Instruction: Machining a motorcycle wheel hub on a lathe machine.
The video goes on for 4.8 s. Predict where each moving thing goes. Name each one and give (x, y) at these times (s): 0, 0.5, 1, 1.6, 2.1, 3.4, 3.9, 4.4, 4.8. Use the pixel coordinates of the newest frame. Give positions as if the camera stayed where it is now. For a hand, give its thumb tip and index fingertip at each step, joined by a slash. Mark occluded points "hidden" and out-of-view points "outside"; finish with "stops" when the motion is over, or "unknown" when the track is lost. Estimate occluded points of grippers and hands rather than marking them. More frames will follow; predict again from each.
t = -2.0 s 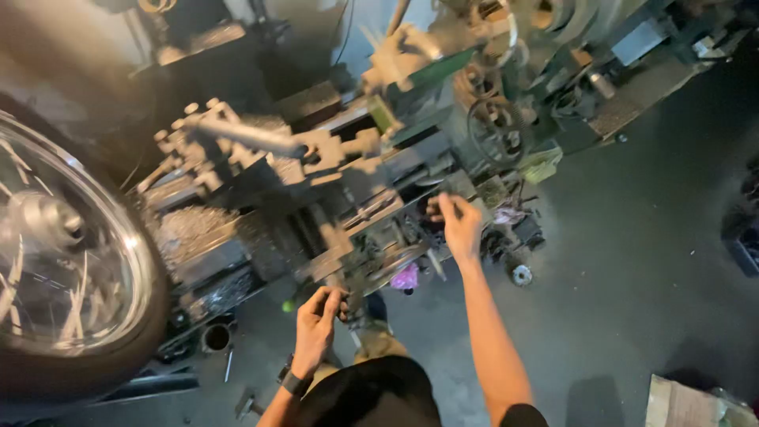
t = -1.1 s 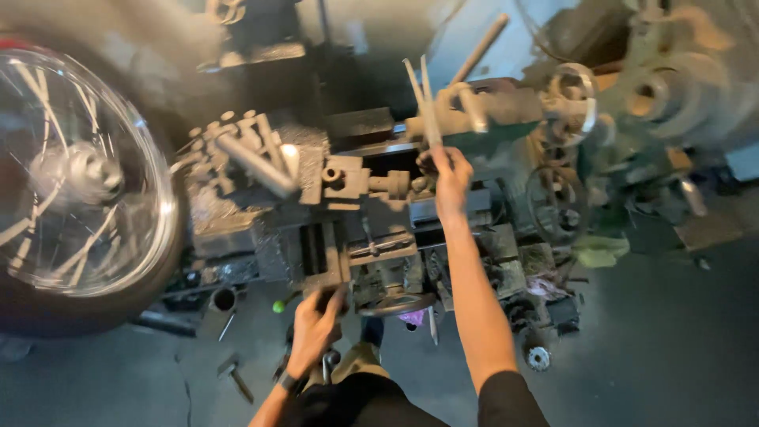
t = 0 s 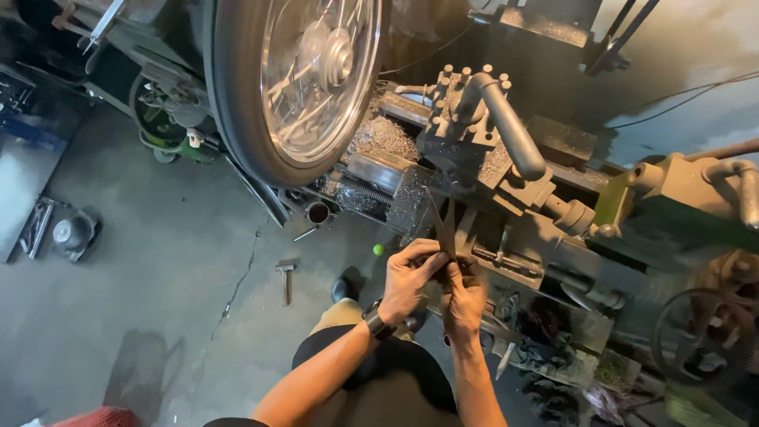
metal inside calipers: (447, 237) (430, 245) (436, 257) (427, 269) (431, 220) (405, 187) (384, 190) (385, 173) (391, 144)
spoked motorcycle wheel with tire: (323, 57) (323, 57) (323, 57) (323, 57) (323, 57) (323, 57) (334, 75) (358, 65) (349, 99)
left hand: (442, 257)/(446, 251) (430, 268)/(433, 260) (403, 291)/(408, 277) (389, 289)/(399, 283) (346, 234)/(357, 230) (342, 134)/(349, 124) (322, 178)/(321, 166) (350, 52)/(374, 32) (349, 65)/(365, 52)
right hand: (453, 263)/(450, 257) (440, 273)/(440, 267) (440, 278)/(444, 267) (448, 292)/(450, 282) (428, 251)/(422, 245) (414, 183)/(407, 180) (401, 182)/(394, 183) (402, 167)/(397, 167) (412, 146)/(408, 147)

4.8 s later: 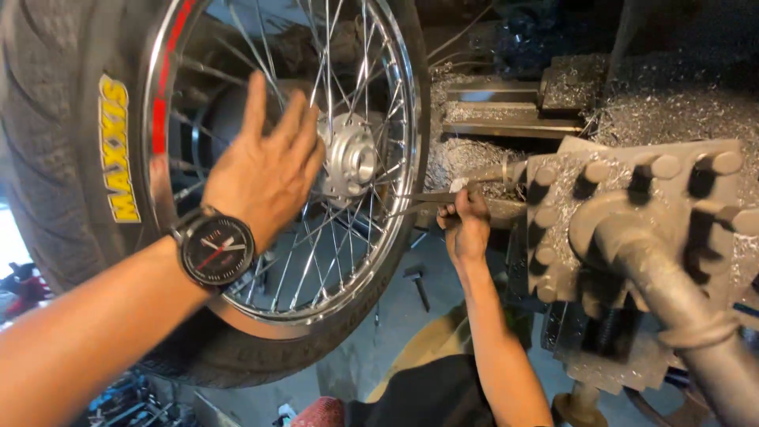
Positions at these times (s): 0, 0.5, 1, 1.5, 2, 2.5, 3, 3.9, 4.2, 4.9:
metal inside calipers: (429, 199) (419, 181) (415, 176) (414, 175) (415, 175) (414, 175) (413, 173) (415, 175) (419, 182) outside
spoked motorcycle wheel with tire: (344, 160) (344, 176) (347, 176) (349, 176) (351, 178) (350, 178) (350, 176) (353, 177) (355, 180) (332, 127)
left hand: (298, 181)/(318, 134) (315, 196)/(320, 161) (316, 193)/(319, 165) (319, 193)/(319, 166) (323, 196)/(322, 168) (324, 199)/(325, 169) (324, 197)/(325, 169) (325, 197)/(326, 168) (325, 200)/(326, 172) outside
right hand: (463, 191)/(458, 193) (454, 168)/(448, 168) (450, 162)/(443, 164) (449, 161)/(441, 164) (449, 162)/(443, 164) (449, 160)/(441, 164) (449, 159)/(442, 162) (450, 163)/(443, 164) (452, 170)/(446, 172) outside

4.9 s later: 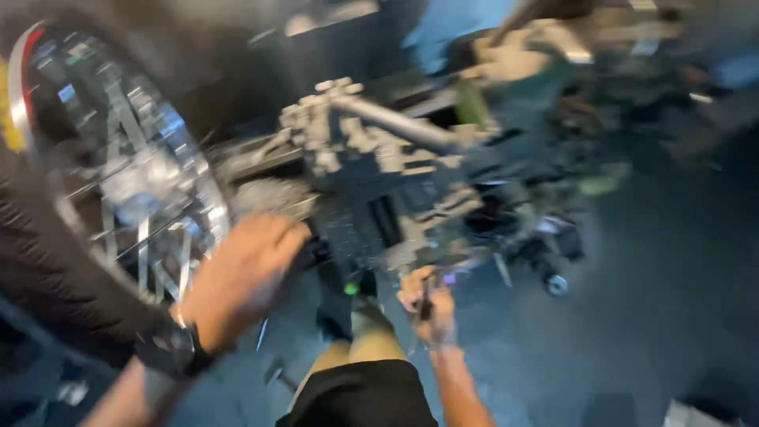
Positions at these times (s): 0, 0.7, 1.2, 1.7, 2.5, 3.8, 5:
metal inside calipers: (426, 299) (531, 75) (522, 67) (520, 62) hidden hidden hidden
spoked motorcycle wheel with tire: (136, 190) (136, 190) (136, 190) (136, 190) (201, 189) (229, 288) (229, 288)
left hand: (283, 262)/(302, 237) (505, 298)/(508, 271) (491, 286)/(487, 264) (489, 283)/(485, 260) (154, 361)/(173, 354) (399, 300)/(393, 294) (467, 272)/(462, 265)
right hand: (436, 278)/(424, 275) (554, 104)/(550, 94) (539, 83)/(534, 79) (548, 79)/(545, 82) (76, 237)/(114, 162) (521, 253)/(523, 257) (448, 297)/(448, 308)

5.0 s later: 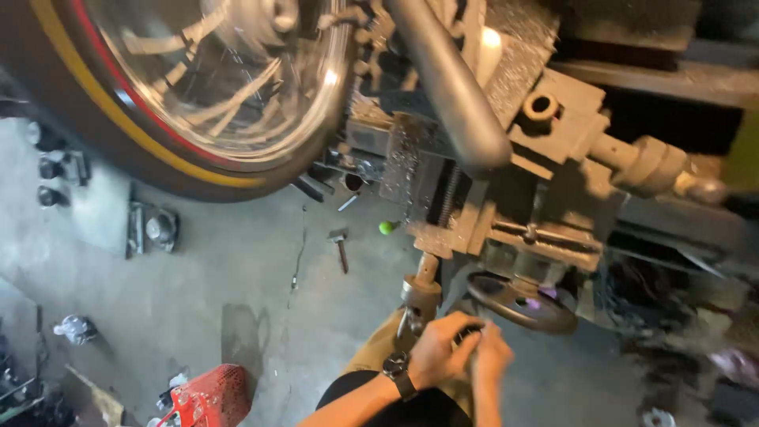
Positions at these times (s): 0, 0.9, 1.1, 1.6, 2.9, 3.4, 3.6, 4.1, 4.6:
lathe carriage handwheel: (519, 302) (512, 304) (506, 310) (485, 308) (482, 318) (497, 322) stops
left hand: (480, 337)/(482, 324) (509, 370)/(511, 368) (531, 357)/(533, 362) (485, 300)/(481, 302) (480, 299)/(479, 305) (470, 294)/(471, 298) (467, 289)/(464, 295) (497, 308)/(443, 294) (484, 295)/(452, 293)
right hand: (490, 323)/(481, 332) (529, 343)/(534, 340) (531, 335)/(541, 330) (523, 334)/(535, 335) (490, 334)/(516, 326) (511, 339)/(531, 329) (507, 339)/(530, 331) (501, 333)/(521, 323) (489, 330)/(522, 323)

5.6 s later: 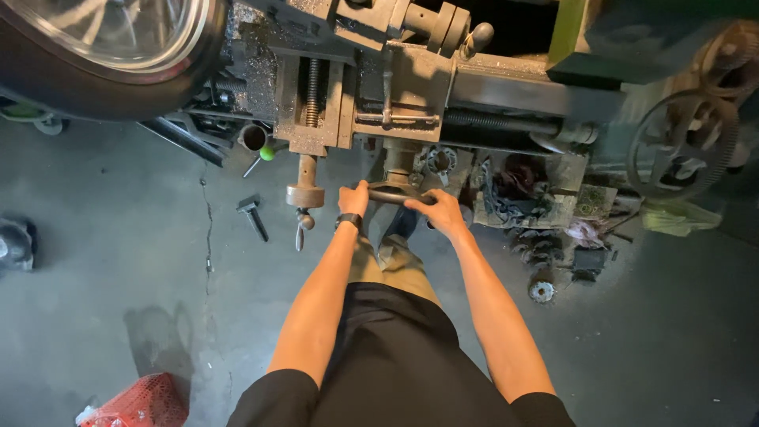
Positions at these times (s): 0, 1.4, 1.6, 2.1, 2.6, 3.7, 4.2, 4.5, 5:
left hand: (364, 181)/(350, 189) (384, 189)/(387, 191) (380, 186)/(388, 189) (375, 184)/(381, 186) (393, 188)/(393, 187) (388, 193)/(394, 194) (382, 189)/(386, 196) (375, 188)/(383, 191) (384, 187)/(391, 196)
right hand: (407, 204)/(424, 199) (387, 202)/(408, 201) (412, 207)/(420, 198) (406, 208)/(424, 204) (396, 206)/(414, 198) (397, 211)/(413, 195) (420, 212)/(431, 212) (414, 212)/(430, 205) (402, 208)/(421, 202)

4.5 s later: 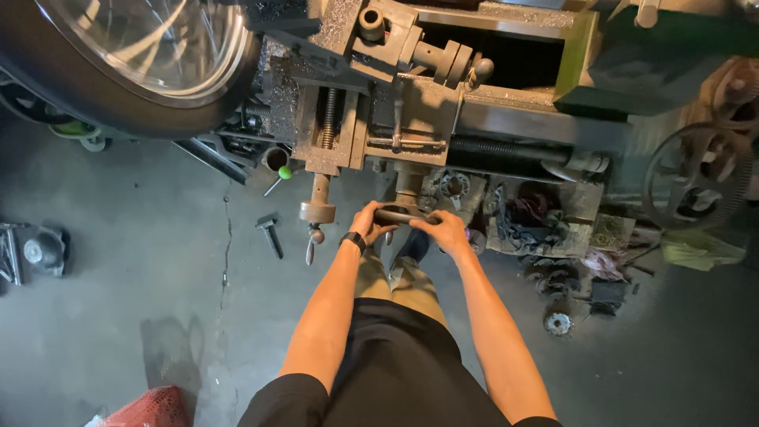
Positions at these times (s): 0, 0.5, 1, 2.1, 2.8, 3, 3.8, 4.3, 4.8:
left hand: (378, 202)/(386, 206) (386, 201)/(393, 210) (395, 204)/(396, 211) (388, 205)/(392, 211) (408, 208)/(410, 211) (411, 207)/(410, 213) (403, 212)/(404, 216) (401, 210)/(405, 215) (394, 210)/(400, 211)
right hand: (413, 223)/(429, 219) (401, 220)/(421, 216) (394, 216)/(412, 216) (420, 226)/(430, 230) (408, 224)/(424, 220) (409, 223)/(425, 221) (402, 224)/(424, 227) (397, 223)/(423, 226) (412, 233)/(449, 205)

